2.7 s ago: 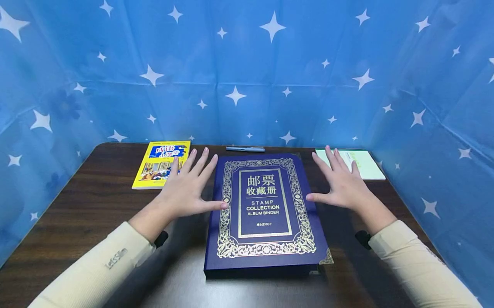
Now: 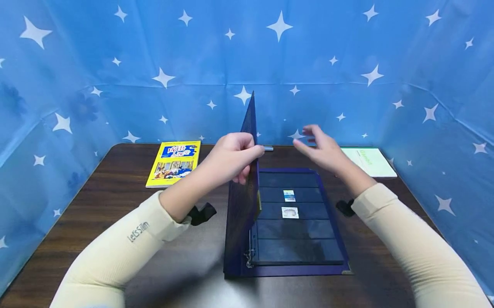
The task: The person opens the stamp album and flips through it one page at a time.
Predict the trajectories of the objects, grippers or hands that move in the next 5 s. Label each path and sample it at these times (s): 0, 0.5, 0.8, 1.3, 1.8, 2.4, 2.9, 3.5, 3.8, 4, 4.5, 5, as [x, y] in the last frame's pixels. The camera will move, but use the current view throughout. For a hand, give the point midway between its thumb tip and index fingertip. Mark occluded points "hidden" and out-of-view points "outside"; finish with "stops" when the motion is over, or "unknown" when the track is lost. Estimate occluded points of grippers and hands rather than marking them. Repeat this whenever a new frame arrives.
purple stamp album cover: [244, 188] [210, 186] [184, 198] [180, 216] stops
black page with blue and white stamps: [295, 216] [295, 216] [295, 216] [295, 216] [295, 216] [295, 216] [299, 214] [300, 212] [302, 208] [302, 202] [293, 193] [273, 192]
left hand: [252, 154] [195, 157] [144, 176] [133, 214] [154, 217] [210, 244] unknown
right hand: [287, 140] [299, 199] [302, 199] [304, 200] [304, 192] [303, 187] [306, 180] [317, 192] [315, 180] [310, 168] [299, 152] [271, 141]

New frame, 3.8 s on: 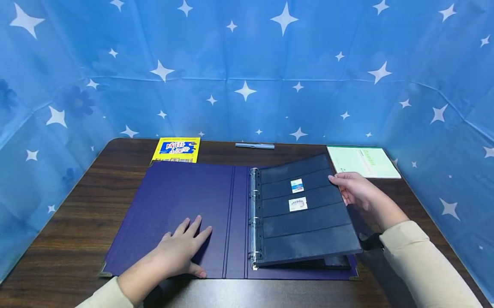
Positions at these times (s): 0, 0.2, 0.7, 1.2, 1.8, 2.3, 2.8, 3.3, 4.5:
black page with blue and white stamps: [303, 210] [304, 204] [295, 196] [274, 197] [260, 194] [248, 184] [216, 190] [207, 209] [208, 217]
left hand: [208, 244] [207, 244] [210, 217] [275, 171] [260, 170] [236, 169] [195, 180] [166, 212] [205, 235]
right hand: [317, 180] [312, 169] [302, 152] [273, 140] [297, 173] unknown

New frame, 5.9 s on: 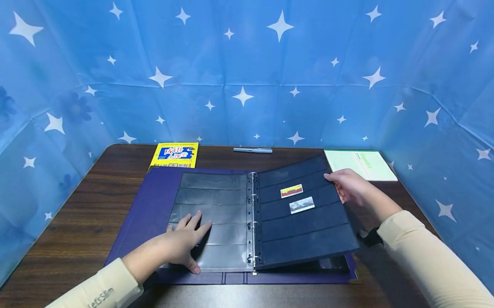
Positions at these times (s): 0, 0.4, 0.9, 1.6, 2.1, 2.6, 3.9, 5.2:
black page with red-yellow and gray stamps: [303, 211] [302, 204] [293, 198] [274, 199] [262, 198] [252, 196] [206, 216] [208, 223]
left hand: [204, 240] [204, 239] [229, 178] [282, 178] [265, 176] [249, 174] [164, 228] unknown
right hand: [312, 180] [306, 162] [300, 151] [277, 142] [297, 183] unknown

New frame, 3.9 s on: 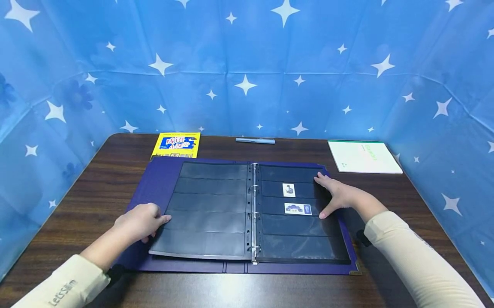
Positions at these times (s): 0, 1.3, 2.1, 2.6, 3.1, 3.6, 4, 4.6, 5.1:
black page with portrait and blue-white stamps: [301, 212] [301, 212] [298, 209] [300, 211] [301, 204] [299, 196] [295, 192] [275, 197] [268, 196]

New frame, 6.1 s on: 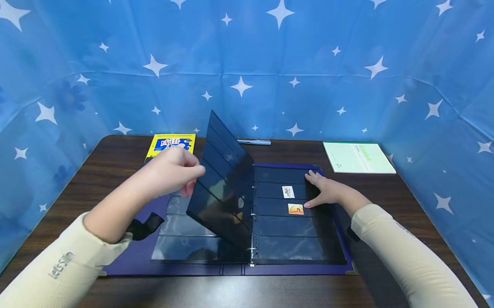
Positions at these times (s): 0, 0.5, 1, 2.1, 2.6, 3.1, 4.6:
black page with portrait and blue-white stamps: [222, 187] [202, 208] [205, 211] [201, 215] stops
black page with white and orange stamps: [298, 214] [298, 214] [298, 214] [295, 209] [297, 211] [300, 202] [264, 193]
left hand: [199, 177] [163, 208] [169, 219] [205, 225] unknown

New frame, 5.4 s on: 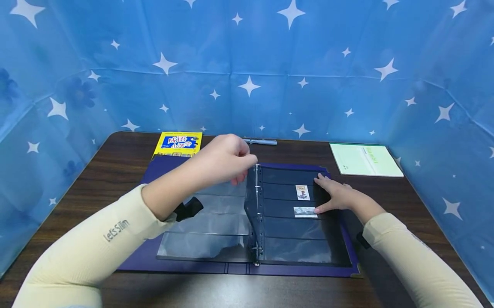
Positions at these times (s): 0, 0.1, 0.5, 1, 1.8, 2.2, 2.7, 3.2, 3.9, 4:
black page with white and orange stamps: [252, 192] [246, 193] [218, 188] [210, 208] stops
black page with portrait and gray landscape stamps: [303, 215] [303, 215] [303, 215] [303, 215] [303, 215] [303, 213] [303, 212] [307, 199] [286, 184] [280, 183]
left hand: [243, 166] [236, 166] [190, 177] [170, 213] [204, 223] stops

